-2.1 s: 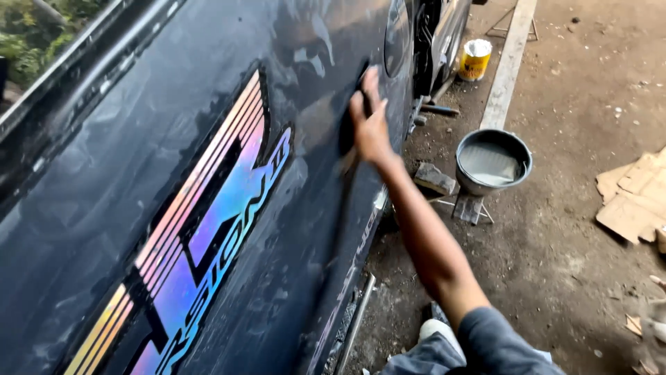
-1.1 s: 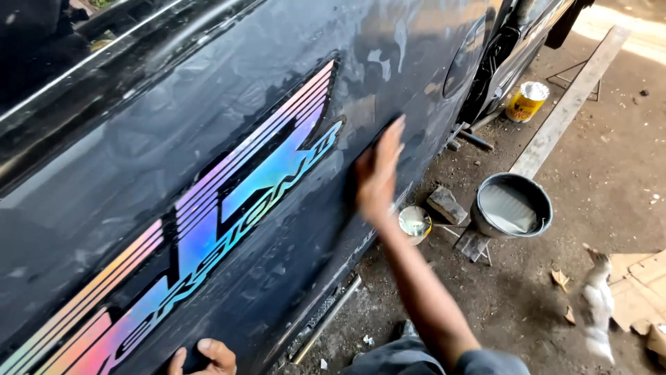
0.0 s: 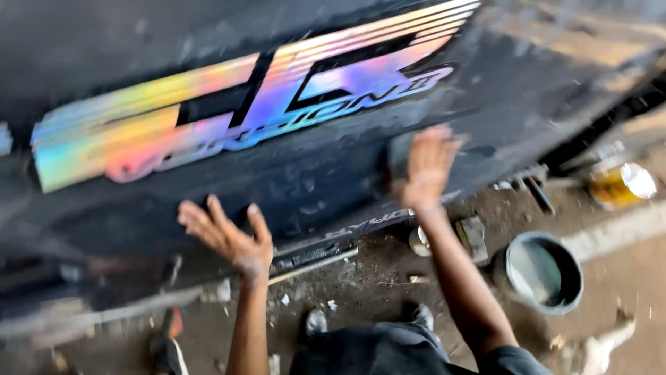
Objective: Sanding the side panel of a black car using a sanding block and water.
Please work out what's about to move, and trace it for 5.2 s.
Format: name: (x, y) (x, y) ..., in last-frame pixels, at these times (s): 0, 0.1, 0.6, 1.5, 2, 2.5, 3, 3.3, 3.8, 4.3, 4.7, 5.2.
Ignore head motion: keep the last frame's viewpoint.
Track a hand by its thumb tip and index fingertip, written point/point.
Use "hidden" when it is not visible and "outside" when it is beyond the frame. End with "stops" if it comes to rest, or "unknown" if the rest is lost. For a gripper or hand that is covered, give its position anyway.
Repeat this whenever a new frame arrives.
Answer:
grey-green sandpaper pad: (404, 156) (468, 124) (367, 204) (277, 184) (202, 210) (123, 237) (79, 242) (45, 266) (100, 276) (184, 236) (148, 253) (231, 224)
left hand: (251, 207)/(207, 198) (245, 203)/(194, 197) (377, 222)/(354, 186) (297, 171)/(253, 189) (184, 206)/(137, 225) (148, 222)/(96, 243) (121, 226)/(69, 254) (91, 242)/(31, 271) (130, 253)/(88, 286) (217, 221)/(172, 242) (193, 231)/(146, 254) (231, 221)/(193, 244)
right hand: (391, 176)/(421, 136) (442, 138)/(489, 114) (374, 210)/(366, 203) (399, 94)/(417, 57) (435, 94)/(466, 69) (446, 91)/(470, 75) (436, 99)/(463, 84) (438, 100)/(463, 92) (436, 113)/(455, 82) (416, 101)/(441, 65) (416, 105)/(438, 68) (435, 120)/(448, 86)

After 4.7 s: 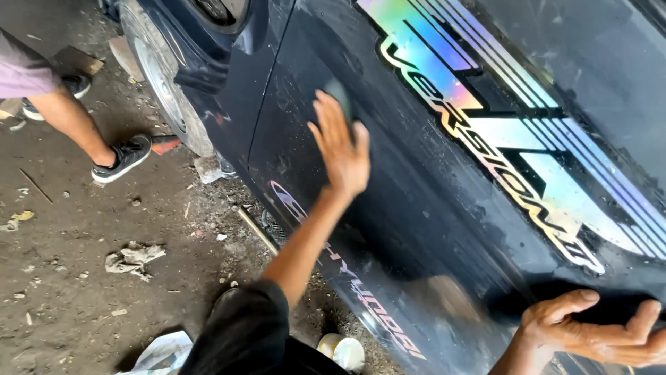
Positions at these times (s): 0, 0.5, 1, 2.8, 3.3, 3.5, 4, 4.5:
grey-green sandpaper pad: (336, 104) (371, 162) (341, 129) (308, 86) (304, 108) (326, 117) (381, 166) (389, 146)
left hand: (363, 131)/(334, 103) (374, 161)/(344, 137) (364, 143)/(331, 120) (324, 106)/(303, 81) (323, 105)/(301, 89) (347, 134)/(323, 115) (393, 171)/(365, 144) (389, 152)/(380, 118)
right hand: (596, 294)/(653, 306) (586, 322)/(639, 324) unknown

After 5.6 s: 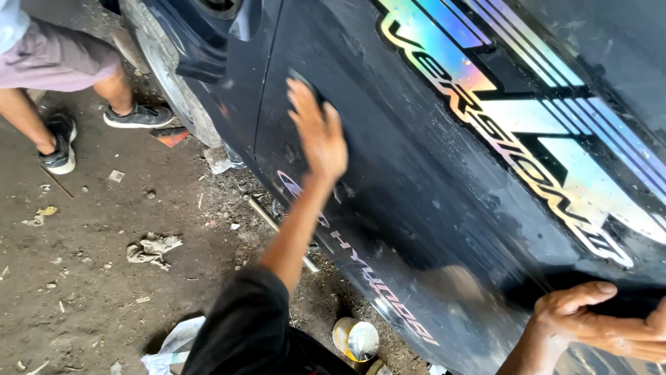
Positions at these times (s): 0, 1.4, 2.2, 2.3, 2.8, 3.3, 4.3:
grey-green sandpaper pad: (306, 94) (367, 152) (364, 139) (343, 99) (307, 44) (315, 49) (364, 135)
left hand: (336, 114)/(306, 92) (376, 154)/(354, 123) (378, 147)/(354, 116) (361, 115)/(334, 85) (346, 75)/(315, 45) (355, 90)/(327, 61) (378, 143)/(354, 112)
right hand: (611, 290)/(659, 306) (605, 288)/(658, 315) (606, 296)/(648, 312) (601, 300)/(638, 311) (597, 299)/(665, 332) (605, 293)/(657, 321) (595, 290)/(655, 313)

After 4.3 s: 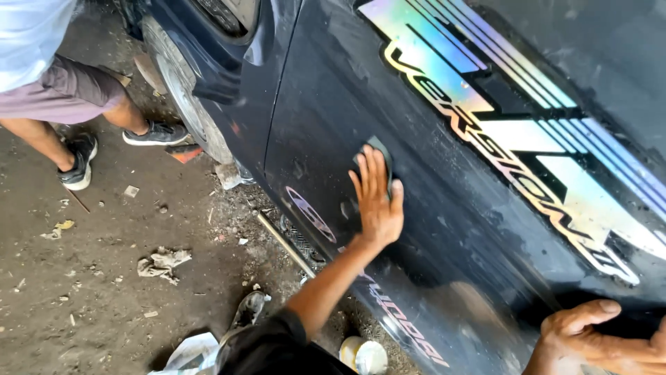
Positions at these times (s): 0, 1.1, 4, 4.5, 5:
grey-green sandpaper pad: (378, 160) (337, 112) (337, 161) (300, 116) (286, 114)
left hand: (391, 168)/(368, 138) (362, 129)/(334, 106) (348, 173)/(322, 147) (330, 130)/(303, 111) (311, 126)/(286, 111)

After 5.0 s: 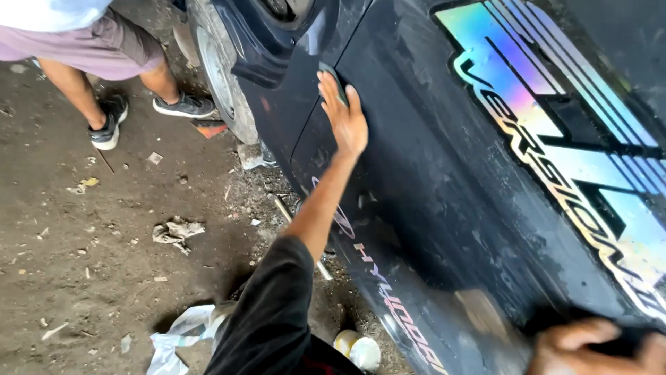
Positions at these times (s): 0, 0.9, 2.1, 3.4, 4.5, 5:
grey-green sandpaper pad: (332, 83) (370, 82) (420, 47) (429, 307) outside outside
left hand: (357, 97)/(331, 81) (404, 116)/(380, 86) (458, 104)/(440, 60) (425, 314)/(413, 327) outside outside

